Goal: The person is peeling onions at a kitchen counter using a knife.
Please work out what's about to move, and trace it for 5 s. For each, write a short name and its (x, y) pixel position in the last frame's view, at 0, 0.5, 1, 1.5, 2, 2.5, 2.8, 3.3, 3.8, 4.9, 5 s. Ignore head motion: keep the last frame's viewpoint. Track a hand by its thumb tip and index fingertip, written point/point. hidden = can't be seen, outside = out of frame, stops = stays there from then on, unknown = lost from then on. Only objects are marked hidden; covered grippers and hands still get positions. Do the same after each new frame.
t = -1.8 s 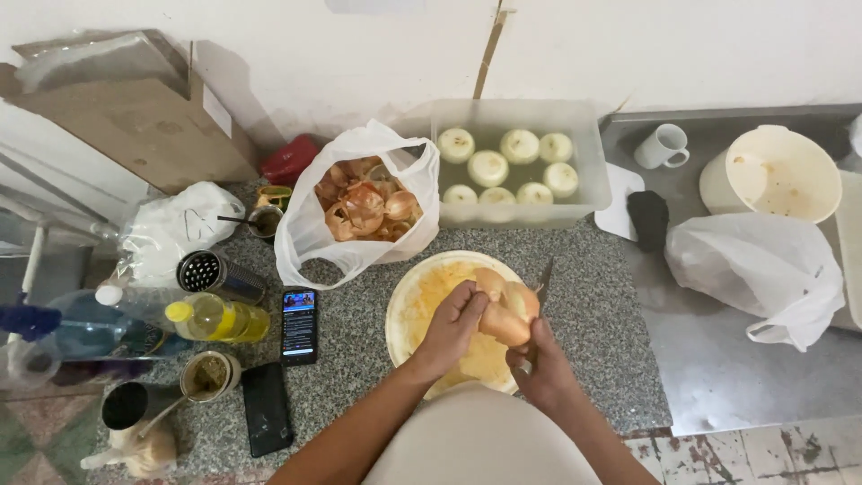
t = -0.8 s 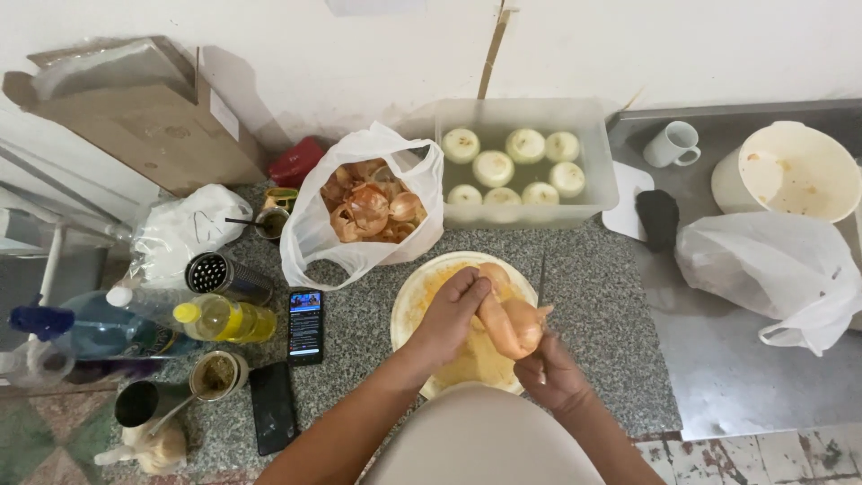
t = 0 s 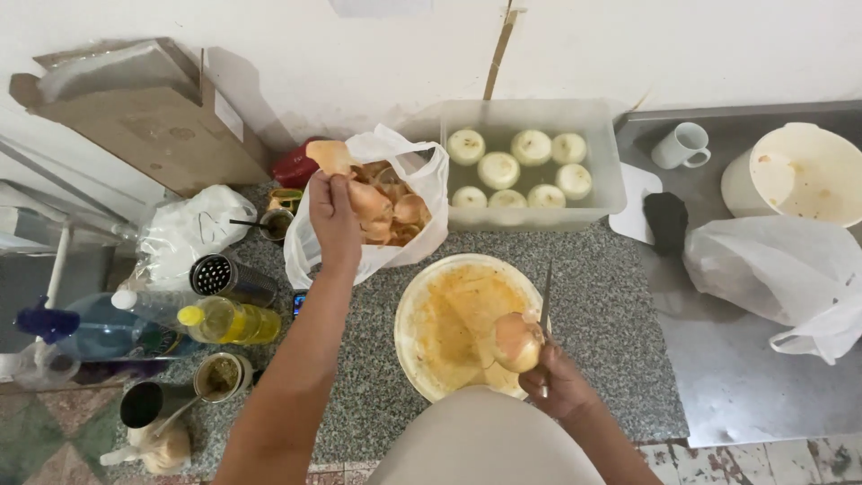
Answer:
onion: (519, 341) (534, 340) (566, 353) (526, 350) (462, 331) (450, 336) (488, 345) (505, 348) (536, 362) (474, 339) (478, 340)
kitchen knife with wooden handle: (545, 318) (563, 323) (601, 336) (560, 331) (507, 341) (507, 349) (506, 334) (522, 323) (555, 342) (521, 339) (518, 342)
large piece of brown onion skin: (354, 187) (369, 193) (367, 202) (367, 202) (367, 202) (367, 202) (367, 202) (367, 202) hidden hidden hidden
left hand: (335, 177)/(345, 188) (346, 198)/(351, 209) (471, 345)/(483, 336) (497, 364)/(500, 313) (482, 356)/(459, 309) (449, 352)/(441, 306) (486, 358)/(479, 324) (482, 331)/(494, 337) (383, 220)/(358, 170) (482, 360)/(464, 322) (485, 360)/(467, 327)
right hand: (551, 350)/(510, 324) (568, 350)/(535, 327) (598, 367)/(562, 342) (547, 357)/(544, 350) (511, 374)/(510, 351) (501, 383)/(502, 368) (510, 351)/(500, 342) (525, 354)/(518, 355) (564, 375)/(542, 376) (529, 370)/(528, 342) (530, 373)/(522, 341)

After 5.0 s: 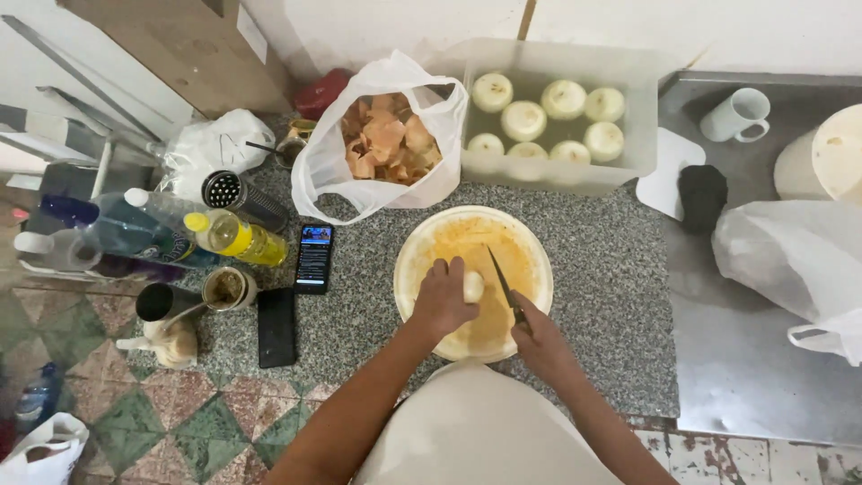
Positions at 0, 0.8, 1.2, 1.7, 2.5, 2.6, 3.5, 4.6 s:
onion: (469, 286) (487, 283) (485, 277) (482, 276) (473, 283) (464, 294) (469, 293) (472, 303)
kitchen knife with wooden handle: (509, 294) (507, 294) (497, 278) (497, 277) (495, 288) (494, 289) (513, 285) (489, 303)
left hand: (473, 306)/(460, 272) (490, 305)/(469, 274) (491, 304)/(470, 273) (493, 303)/(468, 272) (488, 300)/(455, 261) (474, 315)/(443, 270) (480, 311)/(450, 273) (487, 320)/(452, 286)
right hand: (515, 325)/(514, 293) (519, 321)/(510, 293) (512, 305)/(503, 281) (510, 303)/(503, 284) (511, 315)/(504, 298) (511, 316)/(504, 297) (526, 314)/(518, 285) (510, 337)/(501, 311)

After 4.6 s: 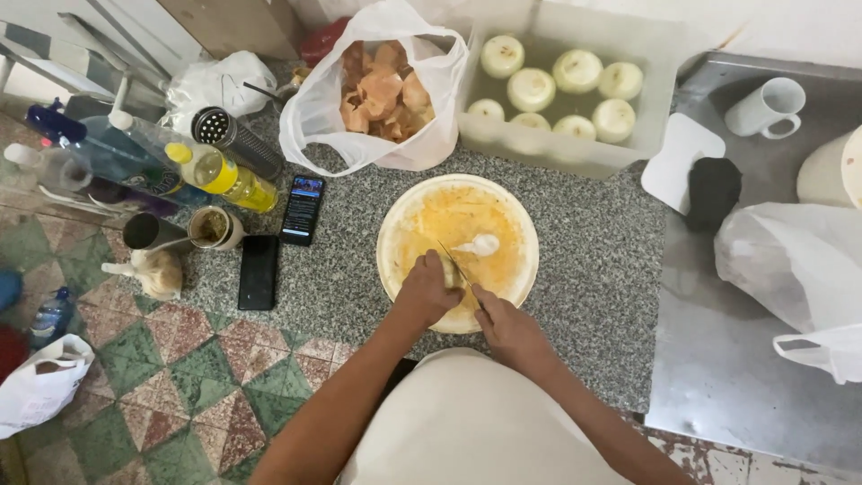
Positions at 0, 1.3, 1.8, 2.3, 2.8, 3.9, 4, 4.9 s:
onion: (446, 275) (450, 269) (451, 271) (419, 283) hidden (418, 281) (418, 281) (417, 270)
kitchen knife with wooden handle: (463, 278) (462, 268) (465, 273) (467, 275) (543, 291) (590, 299) (597, 302) (571, 302)
left hand: (462, 296)/(433, 258) (467, 290)/(438, 257) (468, 295)/(440, 253) (429, 307)/(396, 254) (434, 276)/(430, 236) (421, 80)/(420, 62) (446, 106)/(444, 91) (425, 284)/(408, 256)
right hand: (479, 313)/(475, 287) (473, 297)/(471, 282) (472, 300)/(469, 283) (481, 303)/(476, 282) (543, 321)/(547, 295) (591, 332)/(591, 311) (596, 339)/(599, 315) (574, 337)/(578, 314)

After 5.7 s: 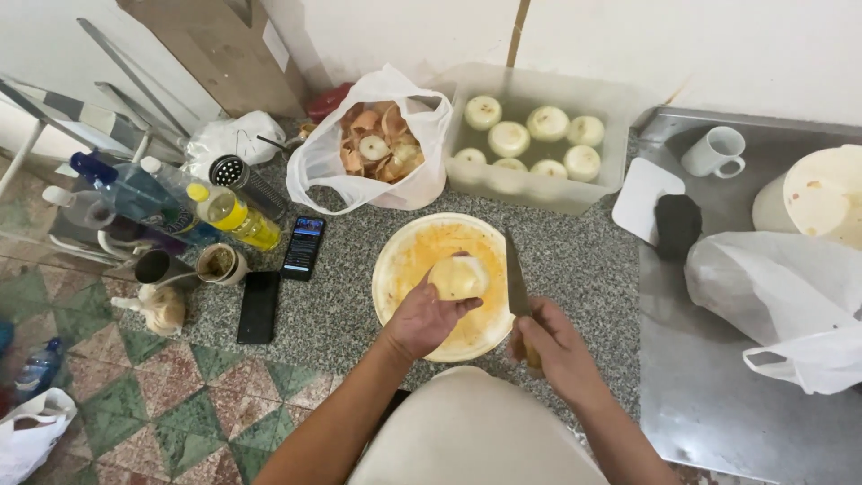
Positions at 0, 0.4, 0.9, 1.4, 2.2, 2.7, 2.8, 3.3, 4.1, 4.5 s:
onion: (458, 278) (462, 285) (464, 280) (464, 270) (481, 277) (486, 280) (486, 281) (477, 275) (482, 282) (470, 282)
kitchen knife with wooden handle: (519, 296) (503, 284) (500, 279) (500, 287) (514, 284) (525, 282) (525, 283) (520, 284) (485, 315) (526, 287)
left hand: (440, 284)/(464, 256) (451, 298)/(468, 258) (448, 288)/(465, 248) (447, 274)/(462, 250) (467, 284)/(473, 252) (471, 295)/(467, 256) (479, 296)/(471, 255) (465, 289)/(461, 260) (472, 303)/(465, 265) (450, 285)/(462, 261)
right hand: (524, 320)/(513, 317) (511, 318)/(505, 317) (508, 309)/(500, 308) (504, 312)/(499, 323) (517, 294)/(506, 318) (518, 288)/(514, 334) (517, 287)/(514, 335) (511, 293)/(510, 331) (471, 337)/(492, 324) (502, 307)/(513, 322)

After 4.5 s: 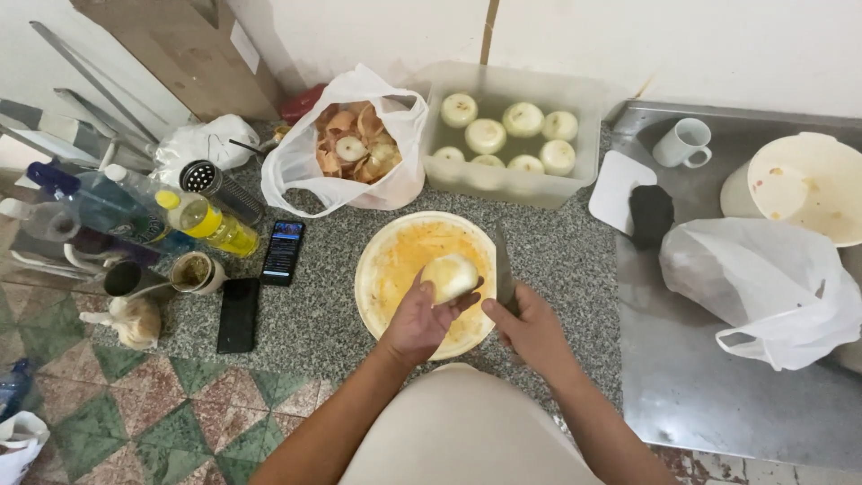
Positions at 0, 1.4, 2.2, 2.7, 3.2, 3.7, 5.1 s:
onion: (448, 278) (455, 291) (450, 283) (461, 289) (457, 291) (432, 284) (418, 293)
kitchen knife with wooden handle: (505, 280) (492, 289) (486, 299) (494, 281) (491, 284) (494, 284) (479, 269)
left hand: (430, 282)/(441, 258) (447, 307)/(456, 260) (446, 299)/(448, 260) (458, 304)/(455, 261) (457, 307)/(449, 263) (410, 278)/(433, 268) (416, 301)/(423, 279)
right hand: (482, 302)/(493, 315) (497, 313)/(492, 315) (493, 329)/(507, 336) (482, 291)/(492, 325) (482, 290)/(494, 333) (475, 296)/(488, 323) (410, 314)/(427, 283)

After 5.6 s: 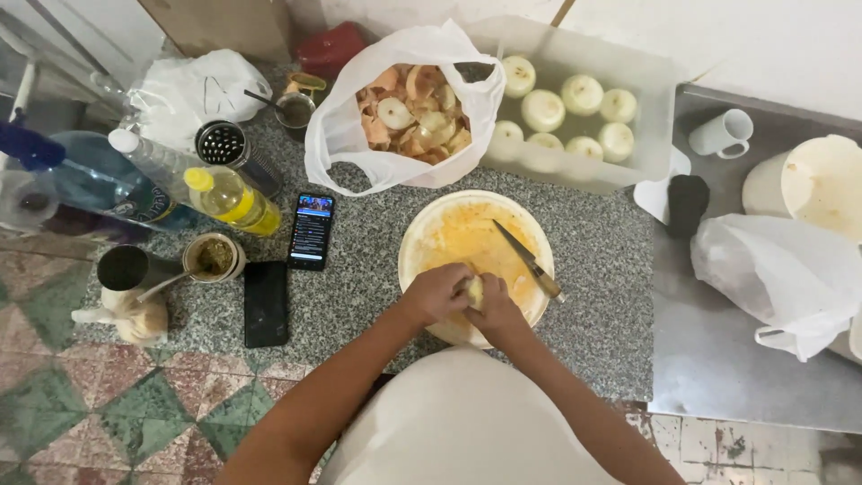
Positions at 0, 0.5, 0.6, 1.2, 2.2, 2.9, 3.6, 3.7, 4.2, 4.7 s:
onion: (470, 290) (473, 293) (474, 293) (474, 295) (465, 295) stops
left hand: (467, 295)/(469, 278) (471, 300)/(471, 283) (470, 300)/(470, 283) (466, 297)/(469, 282) (461, 295)/(475, 274) (447, 294)/(459, 277) (443, 296)/(456, 282) (440, 295)/(453, 279) (447, 304)/(467, 282) (447, 296)/(459, 279)
right hand: (461, 311)/(478, 283) (461, 313)/(479, 284) (461, 313)/(479, 284) (457, 312)/(479, 286) (451, 308)/(472, 282) (465, 323)/(479, 284) (450, 322)/(469, 285) (448, 322)/(468, 285) (451, 327)/(470, 289) (451, 319)/(473, 283)

